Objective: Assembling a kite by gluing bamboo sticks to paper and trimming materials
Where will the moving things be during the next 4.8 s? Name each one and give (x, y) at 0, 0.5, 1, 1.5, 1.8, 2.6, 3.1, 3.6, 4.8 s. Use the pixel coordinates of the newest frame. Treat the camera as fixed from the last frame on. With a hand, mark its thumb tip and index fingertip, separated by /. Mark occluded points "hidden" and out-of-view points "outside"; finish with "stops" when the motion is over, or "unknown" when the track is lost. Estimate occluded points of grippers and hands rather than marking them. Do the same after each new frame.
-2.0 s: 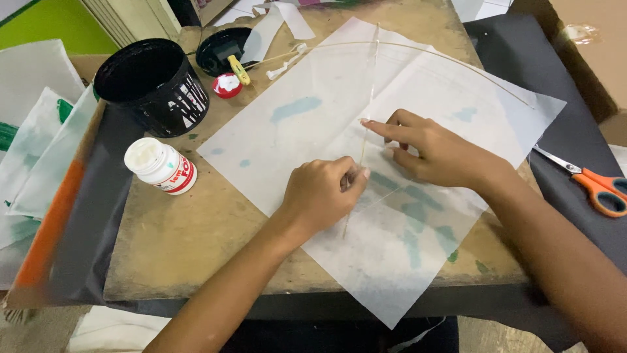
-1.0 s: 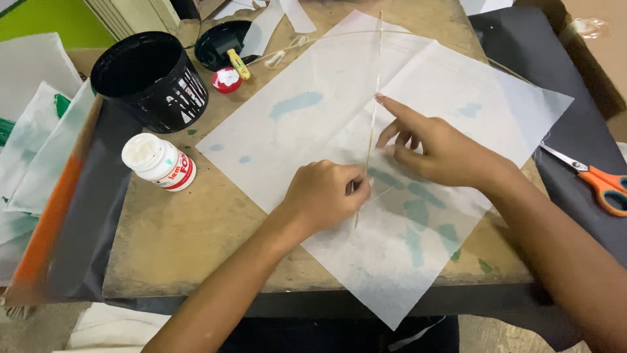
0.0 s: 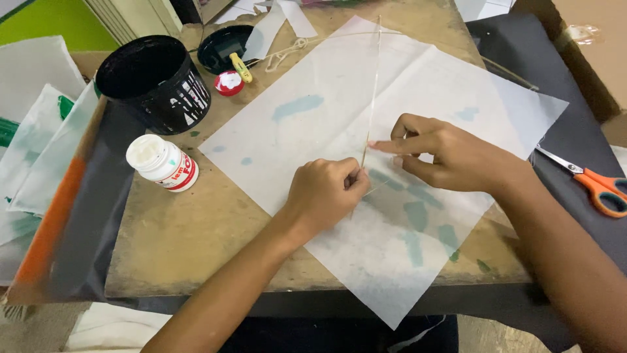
bamboo kite frame with string: (373, 100) (376, 97) (375, 96) (375, 101) (375, 100) (375, 94) (372, 93) (371, 97) (391, 95)
left hand: (359, 171)/(349, 190) (360, 174)/(348, 194) (361, 176)/(351, 192) (360, 175)/(352, 192) (360, 173)/(351, 192) (359, 178)/(350, 195) (357, 173)/(348, 191) (358, 167)/(350, 184) (392, 231)/(390, 202)
right hand: (401, 160)/(368, 149) (399, 150)/(370, 122) (395, 150)/(367, 117) (394, 158)/(363, 140) (397, 147)/(372, 106) (401, 132)/(378, 94) (399, 139)/(360, 127) (396, 155)/(360, 148) (394, 146)/(392, 92)

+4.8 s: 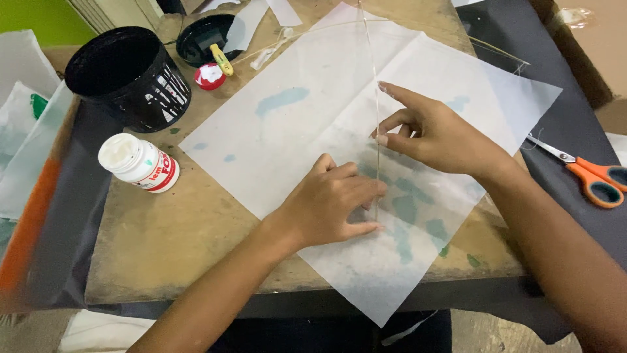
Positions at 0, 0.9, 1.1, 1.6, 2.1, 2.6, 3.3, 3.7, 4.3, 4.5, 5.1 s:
bamboo kite frame with string: (377, 88) (363, 83) (366, 84) (384, 81) (373, 79) (376, 77) (372, 82) (373, 79) (367, 80) stops
left hand: (382, 229)/(378, 199) (372, 204)/(363, 186) (370, 206)/(368, 182) (375, 209)/(375, 187) (374, 197)/(362, 198) (377, 199)/(361, 189) (355, 178)/(354, 203) (376, 197)/(359, 192) (362, 179)/(348, 205) (361, 179)/(350, 204) (375, 199)/(365, 184)
right hand: (382, 141)/(379, 85) (371, 147)/(361, 94) (373, 150)/(364, 99) (383, 153)/(376, 83) (368, 146)/(370, 82) (366, 140)/(373, 77) (364, 143)/(371, 81) stops

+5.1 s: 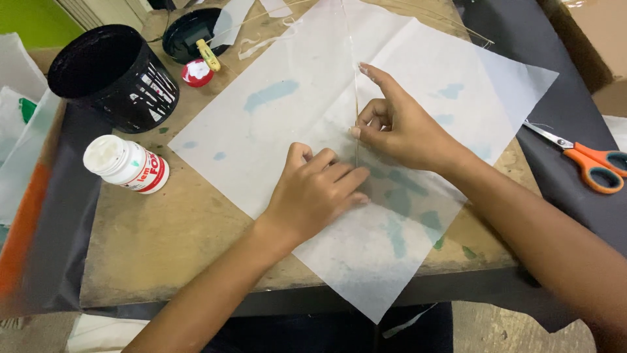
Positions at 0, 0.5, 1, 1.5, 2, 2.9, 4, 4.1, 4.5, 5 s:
bamboo kite frame with string: (355, 69) (351, 73) (346, 75) (344, 73) stops
white glue jar with red label: (127, 165) (127, 165) (127, 165) (127, 165) (127, 165) (127, 165) (127, 165) (127, 165) (160, 187) (177, 186)
left hand: (368, 192)/(357, 177) (350, 168)/(338, 168) (343, 164)/(335, 183) (332, 159)/(326, 176) (341, 159)/(327, 174) (255, 151)/(255, 157) (64, 162)/(83, 154) (49, 150)/(88, 140) (112, 146)/(157, 142) (155, 156)/(173, 156)
right hand: (353, 131)/(358, 69) (352, 136)/(350, 77) (390, 124)/(346, 81) (389, 131)/(345, 114) (391, 117)/(351, 106) (314, 156)/(292, 130) (154, 180)/(134, 163) (160, 181)/(142, 167) (206, 207)/(195, 196) (222, 198)/(207, 188)

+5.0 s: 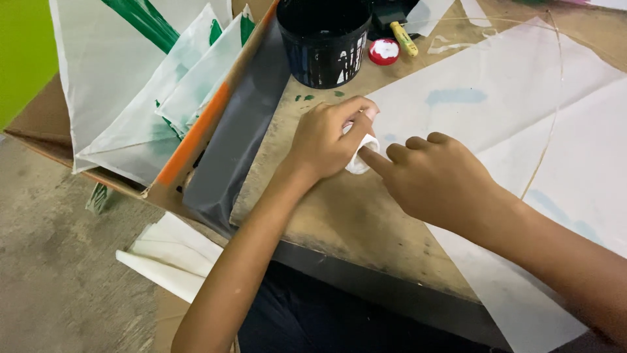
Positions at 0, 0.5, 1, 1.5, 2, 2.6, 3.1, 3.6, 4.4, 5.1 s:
white glue jar with red label: (359, 150) (364, 151) (365, 152) (365, 151) (352, 139) (314, 122) stops
left hand: (371, 116)/(376, 122) (377, 112)/(369, 131) (376, 115)/(362, 132) (376, 113)/(370, 126) (354, 99)/(369, 106) (288, 66)/(289, 51) (489, 133)/(484, 125) (542, 188)/(507, 184) (514, 181)/(503, 194) (530, 172)/(521, 185)
right hand: (393, 178)/(378, 162) (409, 166)/(383, 167) (405, 168)/(383, 164) (395, 187)/(372, 165) (402, 181)/(365, 160) (474, 116)/(394, 143) (583, 171)/(552, 139) (571, 182)/(559, 127) (562, 181)/(539, 134) (563, 171)/(547, 123)

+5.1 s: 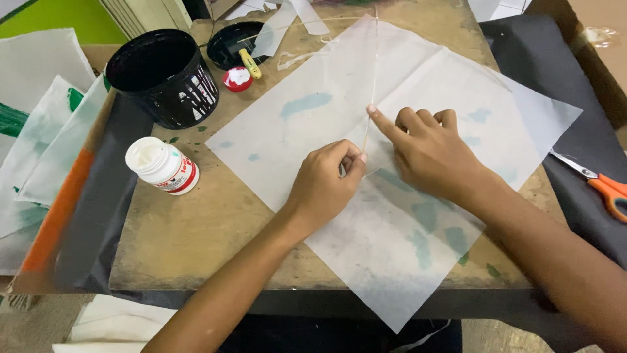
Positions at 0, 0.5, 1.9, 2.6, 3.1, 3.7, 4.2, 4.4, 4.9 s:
left hand: (359, 158)/(356, 171) (359, 151)/(353, 163) (363, 210)/(355, 192) (384, 196)/(371, 157) (376, 173)/(367, 170) (374, 168)/(364, 169) (379, 176)/(370, 174) (377, 174)/(367, 171) (374, 174)/(354, 163)
right hand: (401, 145)/(371, 110) (402, 158)/(361, 136) (413, 172)/(376, 111) (403, 171)/(380, 106) (418, 164)/(374, 127) (415, 143)/(371, 128) (411, 141)/(380, 110) (407, 151)/(371, 125) (407, 160)/(364, 157)

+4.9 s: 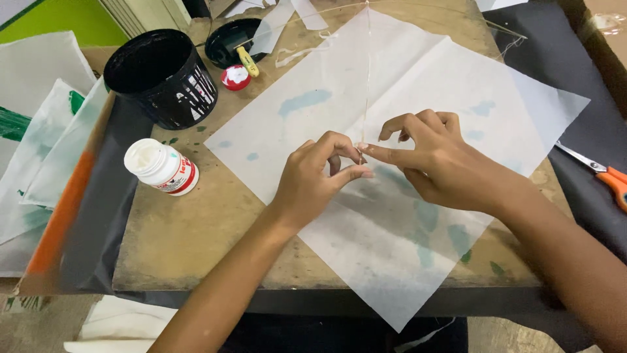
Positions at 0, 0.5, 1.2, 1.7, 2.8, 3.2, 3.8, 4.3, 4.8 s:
bamboo kite frame with string: (368, 75) (372, 74) (366, 76) (366, 81) (358, 59) (365, 87) (363, 80) (376, 2) outside
left hand: (372, 173)/(352, 161) (370, 167)/(348, 163) (374, 173)/(352, 169) (380, 177)/(356, 175) (364, 144)/(356, 144) (376, 184)/(369, 167) (377, 209)/(374, 202) (312, 200)/(307, 124) (260, 68)/(285, 39)
right hand: (407, 157)/(362, 155) (409, 142)/(364, 127) (402, 143)/(367, 127) (392, 140)/(372, 111) (491, 98)/(516, 83) (390, 101)/(379, 103) (374, 72)/(359, 71) outside (363, 57)/outside

